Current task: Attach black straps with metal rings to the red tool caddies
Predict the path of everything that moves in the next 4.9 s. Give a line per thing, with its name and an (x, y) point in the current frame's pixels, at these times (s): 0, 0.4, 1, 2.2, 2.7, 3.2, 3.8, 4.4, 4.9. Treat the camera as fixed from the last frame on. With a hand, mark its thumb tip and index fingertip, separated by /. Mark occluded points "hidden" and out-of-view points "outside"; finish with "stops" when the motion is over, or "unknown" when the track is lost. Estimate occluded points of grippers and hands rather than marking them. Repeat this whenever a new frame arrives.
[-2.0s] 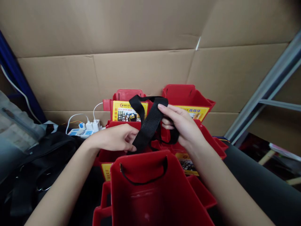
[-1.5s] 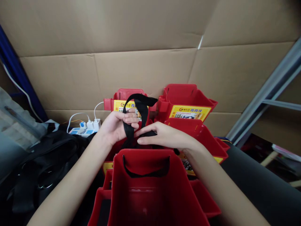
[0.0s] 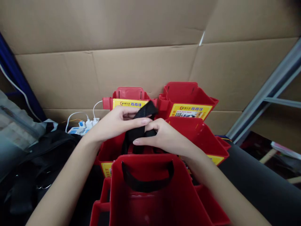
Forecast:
black strap with metal rings: (140, 126) (128, 127) (138, 126) (97, 121) (142, 119) (151, 116) (142, 122) (142, 122) (152, 115)
left hand: (148, 120)/(151, 116) (114, 88)/(119, 86) (139, 133)/(145, 121) (56, 71)/(59, 71) (142, 109)/(150, 114) (146, 121)/(150, 124) (140, 116)/(134, 118) (146, 113)/(145, 115) (134, 122)/(147, 107)
right hand: (134, 141)/(142, 144) (139, 152)/(154, 150) (139, 144)/(146, 147) (143, 145)/(150, 146) (154, 120)/(148, 101) (193, 96)/(185, 79) (163, 118)/(164, 96) (153, 118)/(146, 121) (158, 105)/(155, 113)

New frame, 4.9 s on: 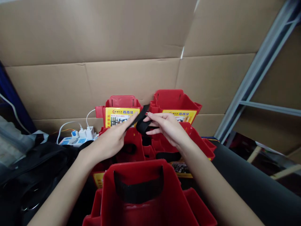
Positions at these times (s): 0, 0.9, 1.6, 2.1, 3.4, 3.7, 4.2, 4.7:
black strap with metal rings: (142, 122) (137, 130) (138, 132) (139, 134) (136, 138) (139, 141) (139, 129) (138, 129)
left hand: (126, 130)/(138, 114) (137, 125)/(132, 126) (137, 130)/(134, 127) (138, 126)/(136, 126) (137, 130)/(132, 129) (141, 138)/(139, 137) (138, 133)/(132, 135) (133, 133)/(128, 136)
right hand: (147, 113)/(145, 120) (142, 113)/(136, 122) (139, 121)/(137, 123) (138, 127)/(138, 123) (138, 129)/(138, 123) (141, 132)/(140, 130) (143, 122)/(138, 123) (146, 128)/(138, 121)

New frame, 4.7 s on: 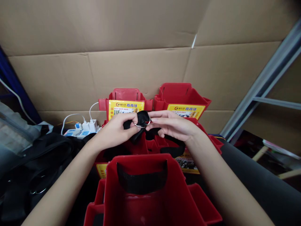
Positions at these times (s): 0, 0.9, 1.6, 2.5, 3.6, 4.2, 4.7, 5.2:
black strap with metal rings: (142, 122) (146, 121) (151, 118) (142, 114) (147, 112) (146, 112) (142, 116) (142, 117)
left hand: (138, 127)/(132, 129) (142, 128)/(134, 131) (140, 129)/(131, 132) (136, 121)/(134, 121) (140, 116)/(134, 117) (143, 119)/(135, 117) (133, 132)/(127, 131) (143, 128)/(144, 103)
right hand: (151, 121)/(143, 115) (153, 110)/(155, 113) (205, 84)/(212, 97) (141, 123)/(136, 117) (145, 112)/(147, 115) (145, 111)/(146, 114) (149, 107)/(150, 111) (151, 125)/(144, 122)

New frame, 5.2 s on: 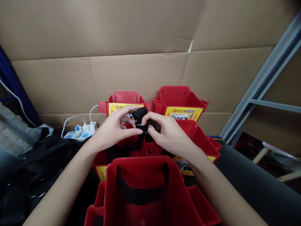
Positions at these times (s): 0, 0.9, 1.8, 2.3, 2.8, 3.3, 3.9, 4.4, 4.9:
black strap with metal rings: (141, 119) (142, 123) (149, 129) (146, 130) (131, 126) (139, 133) (142, 133) (163, 128) (165, 157)
left hand: (142, 131)/(143, 106) (133, 125)/(128, 114) (146, 135)/(138, 133) (149, 141)/(147, 133) (124, 128)/(126, 127) (128, 143)/(136, 138) (138, 137)/(136, 140) (143, 136)/(140, 136) (152, 142)/(148, 140)
right hand: (150, 127)/(143, 125) (156, 125)/(147, 114) (145, 123)/(146, 110) (146, 116)/(143, 117) (150, 125)/(147, 109) (144, 138)/(146, 132) (144, 138)/(150, 135) (169, 108)/(175, 105) (166, 136)/(171, 134)

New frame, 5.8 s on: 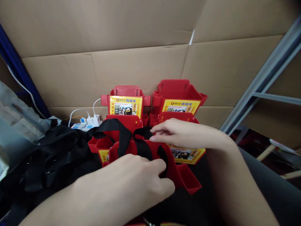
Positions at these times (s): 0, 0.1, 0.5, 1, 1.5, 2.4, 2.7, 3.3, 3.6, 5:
red tool caddy with yellow label: (158, 191) (158, 191) (158, 191) (158, 191) (158, 191) (158, 191) (158, 191) (131, 180) (135, 178) (231, 130)
black strap with metal rings: (140, 148) (140, 146) (141, 161) (132, 163) (127, 158) (136, 155) (139, 160) (128, 153) (132, 148) (218, 111)
left hand: (141, 176)/(144, 193) (144, 175)/(149, 191) (117, 170)/(126, 172) (111, 137)/(116, 143) (114, 127)/(115, 129) (118, 125)/(120, 126) (122, 124)/(127, 105) (125, 134)/(130, 141) (124, 177)/(122, 189) (138, 197)/(149, 199)
right hand: (152, 136)/(155, 140) (152, 135)/(158, 142) (151, 137)/(167, 137) (150, 127)/(161, 131) (148, 130)/(156, 133) (150, 123)/(146, 120) (146, 134)/(132, 135) unknown

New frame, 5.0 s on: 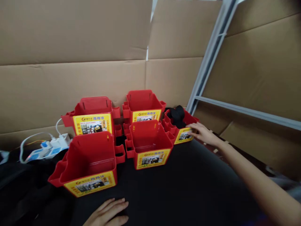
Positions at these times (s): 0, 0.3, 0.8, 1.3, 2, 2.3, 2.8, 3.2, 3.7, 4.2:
red tool caddy with yellow label: (150, 146) (150, 146) (150, 147) (151, 164) (150, 165) (147, 172) stops
black strap with metal rings: hidden hidden hidden hidden (17, 194) outside (100, 123) (116, 123) (126, 124) (113, 146)
left hand: (116, 221)/(127, 217) (111, 216)/(123, 205) (104, 222)/(116, 206) (100, 198)/(107, 185) (44, 188)/(46, 178) outside (84, 147)/(78, 154) (7, 172)/(12, 179) (127, 129)/(122, 136) (112, 149)/(114, 147)
right hand: (187, 132)/(185, 129) (182, 129)/(182, 123) (151, 164)/(150, 157) (153, 192)/(149, 183) (152, 192)/(147, 182) (132, 188)/(125, 167) (131, 102)/(127, 101) unknown

